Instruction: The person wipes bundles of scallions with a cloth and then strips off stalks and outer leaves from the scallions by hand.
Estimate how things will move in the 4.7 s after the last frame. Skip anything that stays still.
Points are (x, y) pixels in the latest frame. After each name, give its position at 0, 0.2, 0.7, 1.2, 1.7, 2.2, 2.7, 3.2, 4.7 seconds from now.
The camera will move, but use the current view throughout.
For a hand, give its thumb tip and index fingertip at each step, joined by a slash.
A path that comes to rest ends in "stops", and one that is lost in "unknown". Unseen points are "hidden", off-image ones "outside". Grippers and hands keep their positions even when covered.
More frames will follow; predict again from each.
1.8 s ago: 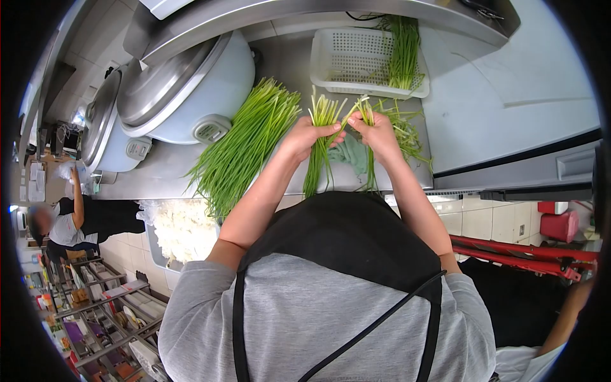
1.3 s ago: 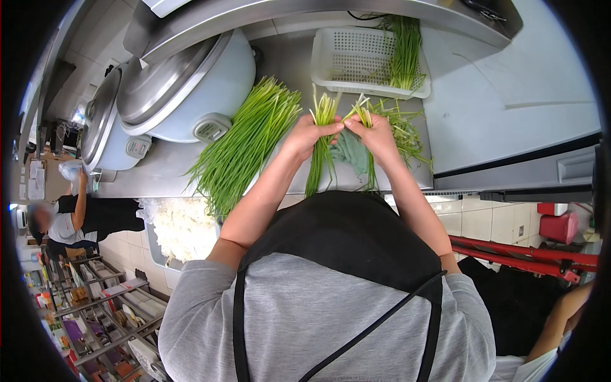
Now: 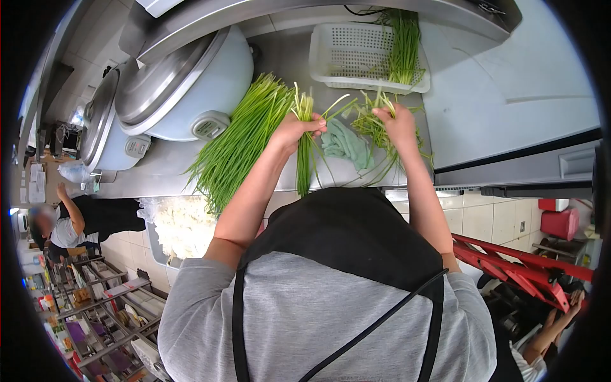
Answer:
bunch of scallions: (305, 138) (313, 139) (318, 141) (314, 139) (311, 138) (304, 142) (310, 139) (299, 134) (317, 131)
bunch of scallions: (392, 137) (378, 137) (373, 131) (373, 131) (371, 136) (398, 132) (395, 134) (410, 113) (370, 126)
left hand: (324, 122)/(321, 119) (333, 124)/(330, 121) (340, 124)/(342, 123) (333, 122)/(336, 122) (330, 118)/(331, 119) (323, 123)/(324, 124) (329, 118)/(330, 118) (317, 113)/(319, 115) (336, 110)/(340, 111)
right hand: (376, 110)/(384, 111) (361, 111)/(360, 114) (376, 91)/(369, 100) (365, 96)/(364, 99) (355, 113)/(354, 112) (391, 96)/(391, 96) (379, 98)/(383, 99) (429, 62)/(415, 70) (356, 97)/(355, 101)

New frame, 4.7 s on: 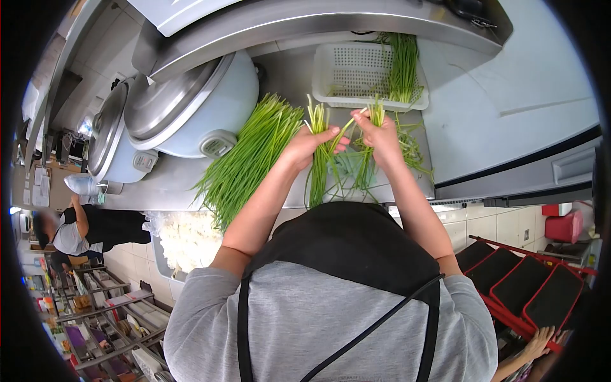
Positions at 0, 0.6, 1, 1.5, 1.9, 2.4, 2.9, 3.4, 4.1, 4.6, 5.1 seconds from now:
bunch of scallions: (321, 151) (314, 152) (289, 150) (290, 147) (322, 156) (316, 153) (320, 157) (325, 154) stops
bunch of scallions: (370, 145) (410, 130) (428, 133) (404, 135) (366, 147) (380, 147) (385, 147) (387, 151) (373, 153) (392, 148) (376, 155)
left hand: (338, 131)/(343, 132) (331, 128)/(335, 132) (312, 125)/(310, 124) (313, 123)/(313, 119) (343, 138)/(344, 141) (330, 130)/(334, 133) (337, 136)/(341, 140) (337, 130)/(344, 136) (343, 133)/(345, 138) (339, 132)/(345, 140) (343, 136)/(347, 144)
right hand: (357, 118)/(357, 121) (438, 90)/(425, 93) (429, 92)/(431, 85) (390, 103)/(389, 104) (349, 122)/(351, 122) (365, 119)/(368, 109) (371, 116)/(374, 114) (373, 124)/(379, 115) (360, 126)/(360, 127) (381, 117)/(379, 122) (359, 129)/(361, 130)

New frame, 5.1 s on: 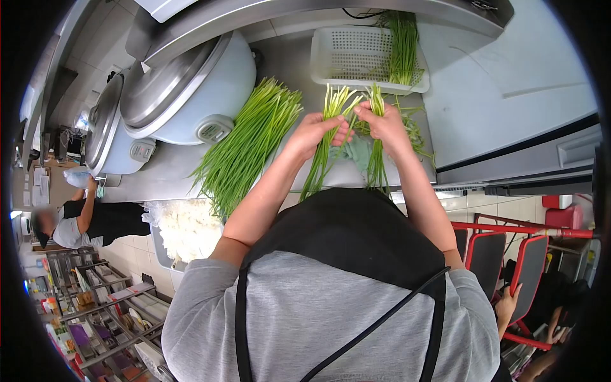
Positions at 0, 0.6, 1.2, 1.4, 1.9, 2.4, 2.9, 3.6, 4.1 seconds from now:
bunch of scallions: (326, 139) (329, 145) (328, 142) (326, 141) (321, 140) (325, 139) (335, 119) (320, 120) (287, 127)
bunch of scallions: (376, 136) (389, 134) (377, 139) (376, 138) (374, 138) (377, 135) (367, 140) (356, 142) (319, 145)
left hand: (342, 116)/(346, 125) (346, 126)/(347, 134) (343, 124)/(347, 127) (341, 120)/(346, 125) (334, 112)/(341, 117) (339, 113)/(346, 119) (342, 89)/(353, 96) (325, 87)/(332, 95) (290, 99)/(303, 105)
right hand: (358, 109)/(361, 110) (374, 100)/(375, 102) (367, 105)/(364, 111) (371, 103)/(371, 104) (368, 105)/(364, 105) (373, 97)/(368, 101) (341, 126)/(343, 116) (331, 125)/(335, 119) (299, 126)/(302, 121)

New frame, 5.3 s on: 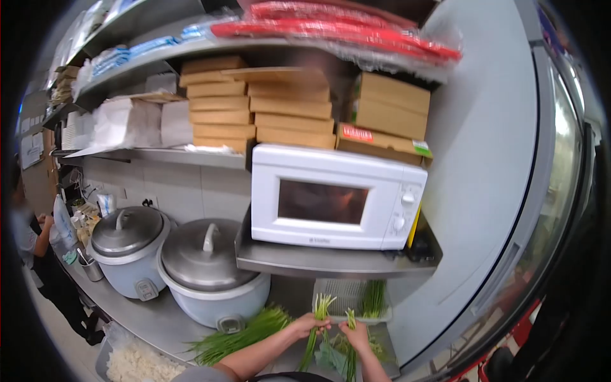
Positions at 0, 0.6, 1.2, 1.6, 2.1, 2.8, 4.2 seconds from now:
bunch of scallions: (314, 331) (305, 336) (317, 336) (318, 338) (319, 341) (319, 344) (310, 345)
bunch of scallions: (351, 344) (365, 351) (354, 344) (354, 346) (353, 344) (348, 346) (356, 348)
left hand: (329, 320)/(331, 322) (322, 326)/(318, 326) (332, 330)/(328, 330) (335, 333)/(330, 332) (338, 339)/(334, 337) (335, 333)/(335, 338) (325, 334)/(326, 339)
right hand: (342, 327)/(343, 326) (358, 334)/(360, 332) (347, 325)/(346, 326) (352, 324)/(348, 327) (351, 323)/(349, 323) (343, 329)/(341, 331) (356, 329)/(354, 330)

